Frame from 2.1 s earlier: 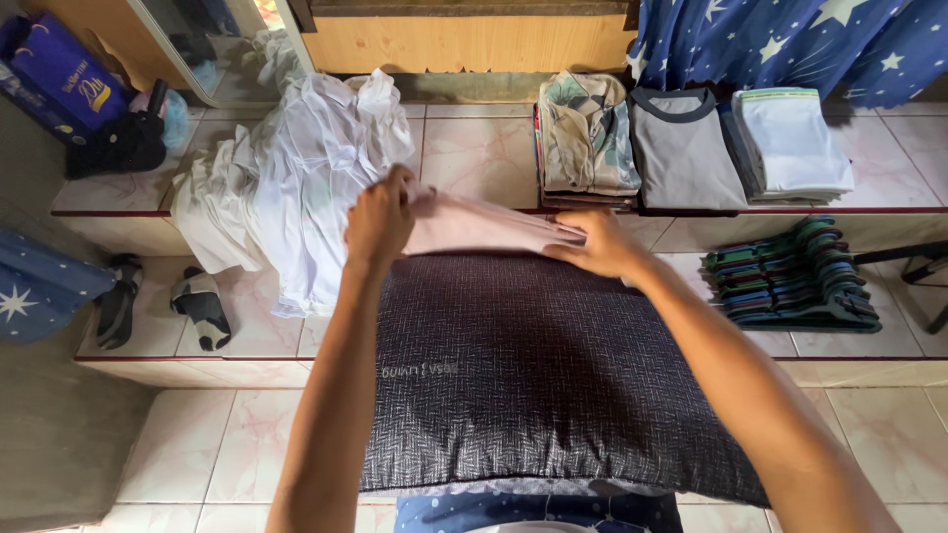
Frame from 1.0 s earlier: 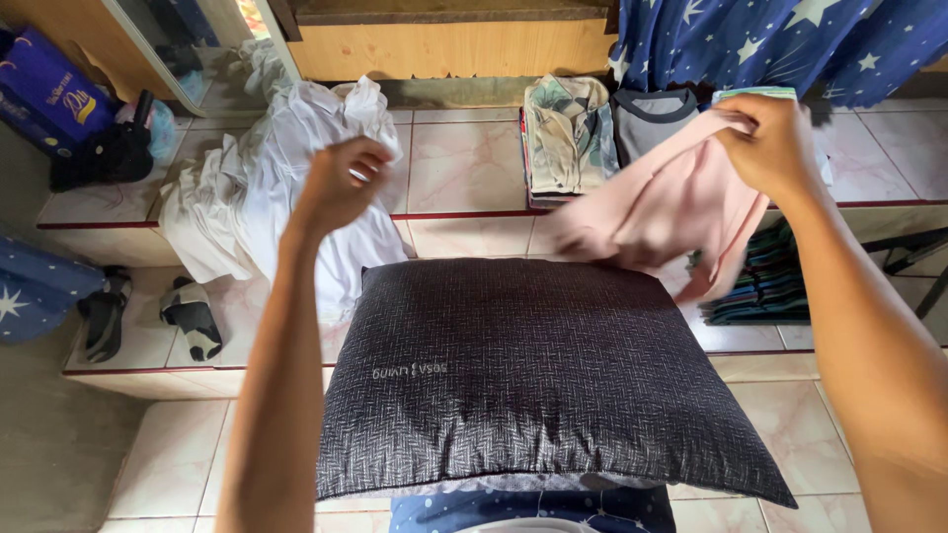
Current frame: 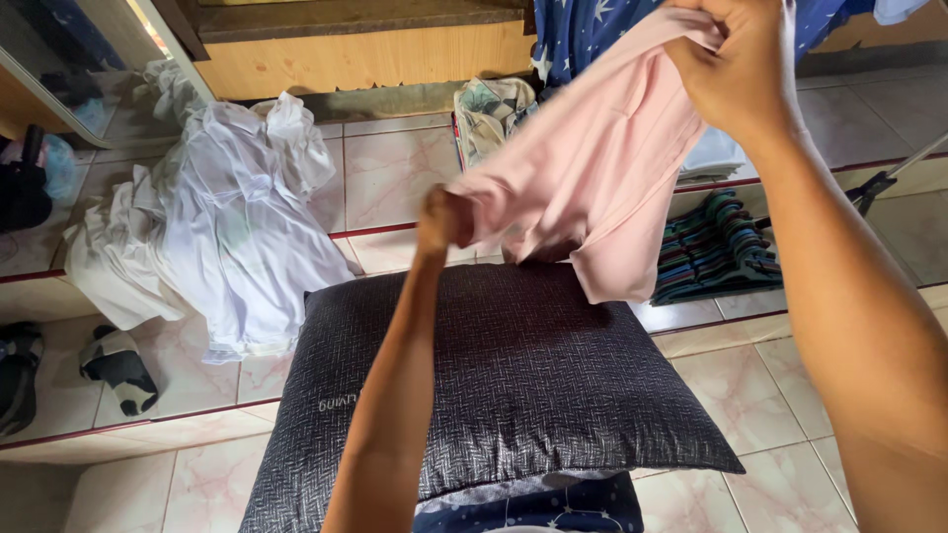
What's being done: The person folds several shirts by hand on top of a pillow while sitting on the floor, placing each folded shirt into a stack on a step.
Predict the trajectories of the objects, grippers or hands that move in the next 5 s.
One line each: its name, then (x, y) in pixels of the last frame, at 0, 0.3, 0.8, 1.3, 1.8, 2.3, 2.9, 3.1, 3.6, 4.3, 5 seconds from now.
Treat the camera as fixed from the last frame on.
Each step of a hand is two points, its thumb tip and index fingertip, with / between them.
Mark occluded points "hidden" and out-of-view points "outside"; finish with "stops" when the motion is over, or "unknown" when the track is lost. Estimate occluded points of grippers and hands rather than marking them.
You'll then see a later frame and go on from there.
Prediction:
pink shirt: (600, 170) (566, 178) (486, 174) (477, 308) (485, 312) (475, 315) (477, 299) (468, 269) (468, 221) (477, 326) (475, 326)
left hand: (478, 208)/(455, 181) (440, 218)/(432, 191) (276, 151)/(286, 150) (258, 341)/(282, 324) (291, 281)/(329, 288) (306, 390)/(310, 392) (291, 330)/(305, 327) (278, 254)/(294, 253) (256, 217)/(273, 223) (284, 387)/(288, 386) (304, 337)/(294, 322)
right hand: (679, 43)/(664, 29) (666, 45)/(661, 32) (633, 111)/(648, 73) (682, 312)/(675, 306) (653, 275)/(644, 277) (631, 323)/(626, 314) (661, 307)/(652, 300) (652, 244)/(649, 243) (661, 195)/(660, 194) (656, 348)/(650, 359) (627, 309)/(654, 269)

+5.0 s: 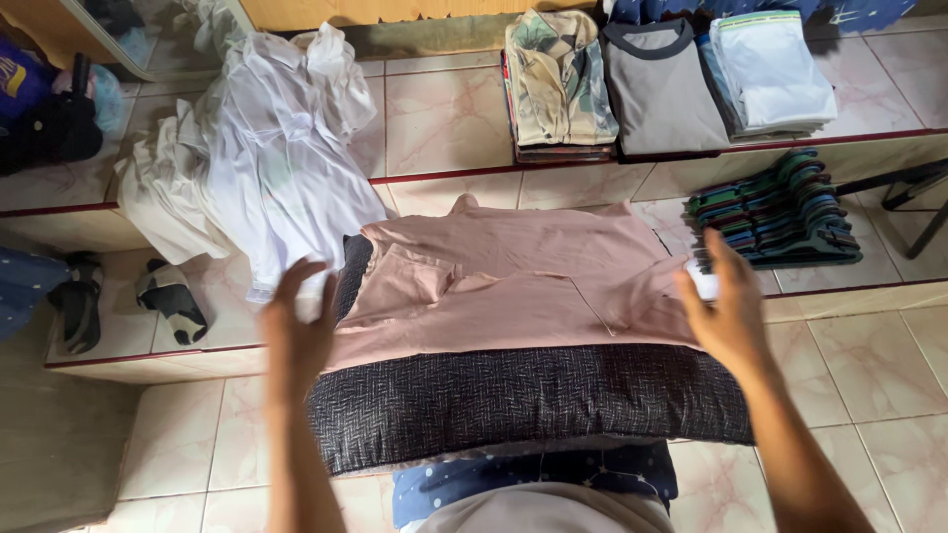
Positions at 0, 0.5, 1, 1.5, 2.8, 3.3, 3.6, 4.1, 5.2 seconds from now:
pink shirt: (511, 284) (511, 275) (518, 286) (533, 293) (507, 292) (515, 292) (519, 295) (521, 298) (510, 286)
left hand: (337, 286)/(326, 271) (426, 289)/(407, 256) (386, 190)/(370, 202) (427, 218)/(416, 223) (363, 307)/(374, 292) (407, 231)/(408, 232) (399, 236)/(388, 242) (402, 229)/(400, 224) (347, 207)/(428, 250)
right hand: (679, 274)/(714, 232) (606, 293)/(617, 251) (635, 213)/(638, 211) (621, 213)/(616, 209) (698, 275)/(690, 264) (609, 226)/(609, 224) (625, 230)/(643, 242) (623, 205)/(642, 211) (456, 295)/(447, 299)

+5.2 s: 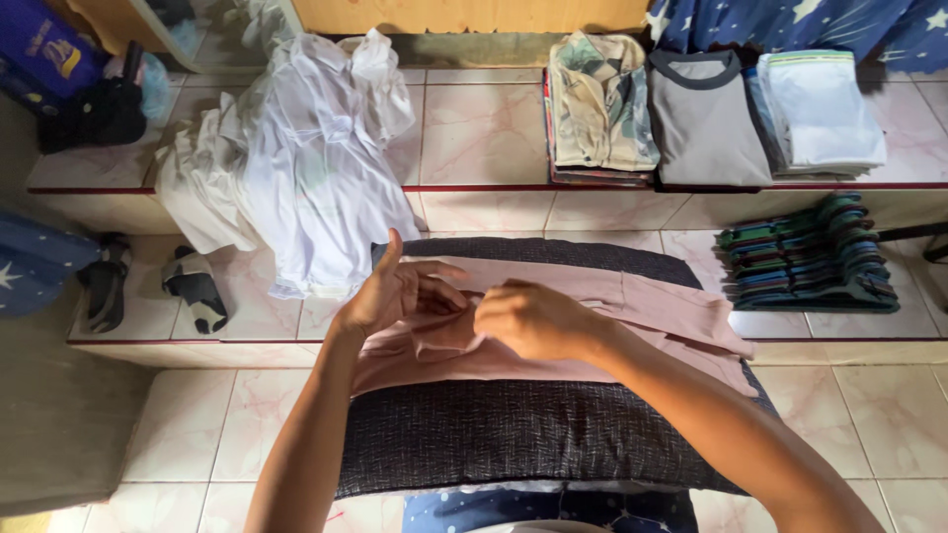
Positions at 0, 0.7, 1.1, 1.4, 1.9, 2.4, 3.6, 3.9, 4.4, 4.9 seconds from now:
pink shirt: (545, 326) (540, 327) (538, 332) (550, 335) (544, 337) (561, 335) (564, 327) (588, 307) (605, 306) (576, 325)
left hand: (388, 231)/(463, 279) (431, 272)/(413, 242) (487, 290)/(482, 252) (515, 338)/(512, 289) (513, 341)/(510, 289) (523, 341)/(524, 291) (543, 277)/(566, 264) (609, 244)/(632, 228) (595, 272)/(614, 263) (502, 304)/(514, 289)
right hand: (488, 328)/(479, 331) (485, 280)/(484, 272) (534, 268)/(546, 280) (648, 300)/(659, 313) (684, 331)/(705, 363) (729, 324)/(775, 262) (629, 320)/(602, 308) (537, 411)/(526, 356) (598, 319)/(605, 293) (595, 354)/(597, 338)

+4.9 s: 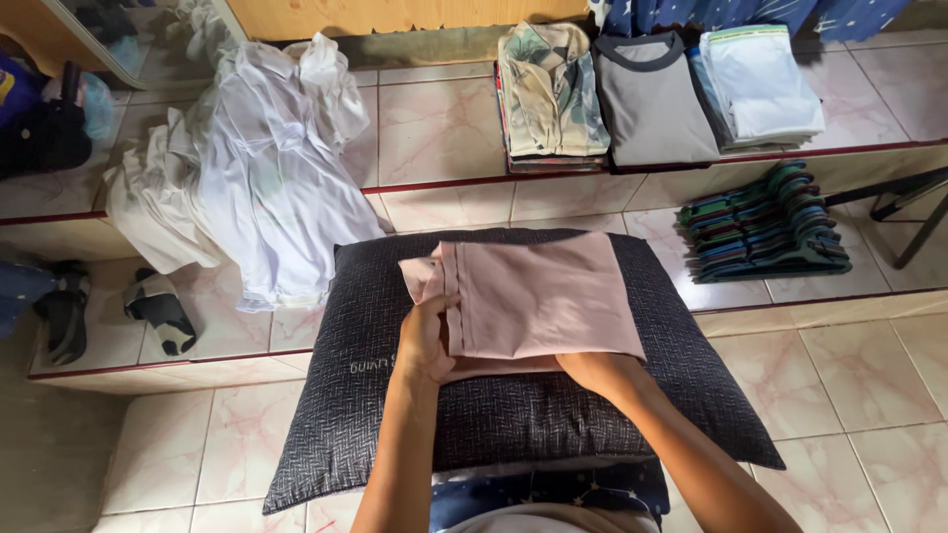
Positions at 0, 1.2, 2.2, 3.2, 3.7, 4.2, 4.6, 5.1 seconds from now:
pink shirt: (530, 303) (527, 309) (528, 313) (511, 222) (498, 189) (501, 174) (487, 155) (508, 118)
left hand: (454, 289)/(466, 275) (540, 304)/(516, 265) (519, 287)/(506, 263) (464, 187)/(497, 178) (451, 159)/(485, 151) (449, 135)/(485, 134) (445, 126)/(481, 126) (441, 69)/(476, 66)
right hand: (552, 331)/(554, 315) (558, 286)/(578, 256) (595, 290)/(620, 272) (512, 305)/(495, 270) (546, 235)/(536, 223) (558, 221)/(548, 215) (527, 198)/(516, 198) (531, 169)/(531, 170)

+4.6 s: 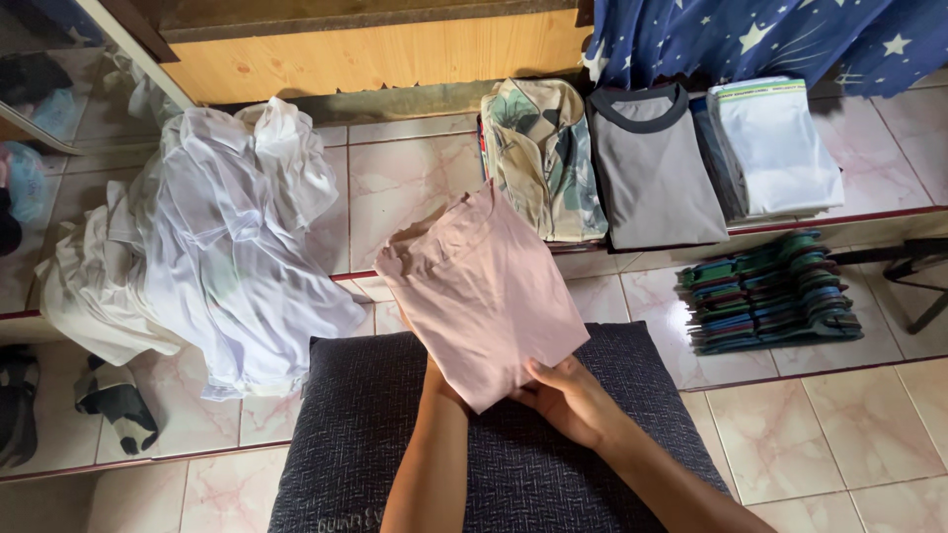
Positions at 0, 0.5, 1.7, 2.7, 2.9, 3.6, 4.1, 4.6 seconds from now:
pink shirt: (484, 299) (509, 248) (656, 161) (652, 173) stops
white shirt: (240, 249) (240, 249) (240, 249) (240, 249) (240, 249) (242, 235) (253, 231) (289, 226)
left hand: (433, 277)/(477, 261) (428, 197)/(471, 181) (626, 153)/(617, 155) (550, 144)/(539, 124) (478, 183)/(475, 172) (287, 272)/(286, 246) (290, 251)/(304, 231) (269, 158)/(260, 138)
right hand: (532, 360)/(519, 338) (537, 312)/(536, 302) (668, 212)/(672, 205) (640, 237)/(647, 241) (593, 231)/(598, 233) (435, 268)/(440, 273) (423, 280)/(426, 282) (403, 265)/(410, 251)

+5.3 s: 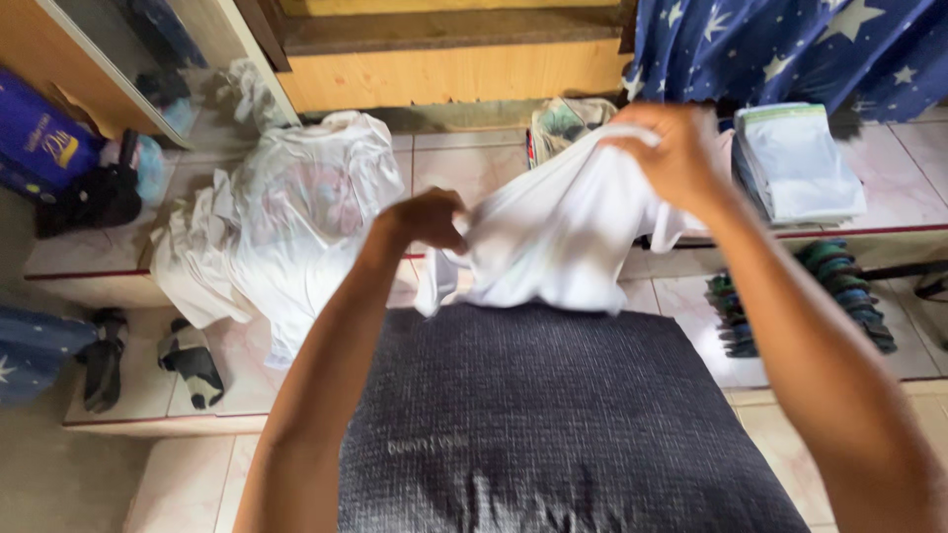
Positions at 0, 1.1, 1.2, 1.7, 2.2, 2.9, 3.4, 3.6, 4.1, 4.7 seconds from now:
white shirt: (563, 230) (553, 261) (552, 277) (539, 355) (540, 345) (540, 342) (542, 343) (542, 341) (550, 356) (544, 382)
dark gray pillow: (541, 429) (541, 429) (541, 429) (541, 429) (541, 429) (541, 429) (541, 429) (541, 429) (552, 450) (554, 499)
left hand: (461, 256)/(469, 219) (296, 266)/(312, 235) (288, 303)/(300, 280) (315, 480)/(329, 453) (264, 423)/(287, 384) (353, 427)/(348, 409) (331, 409)/(331, 410) (337, 408)/(347, 403) (335, 425)/(326, 401) (286, 442)/(296, 433)
right hand: (605, 141)/(609, 126) (793, 263)/(817, 243) (805, 299)/(825, 278) (806, 447)/(800, 428) (847, 386)/(829, 359) (762, 393)/(771, 353) (761, 406)/(770, 361) (760, 414)/(766, 366) (760, 434)/(779, 390) (808, 481)/(815, 424)

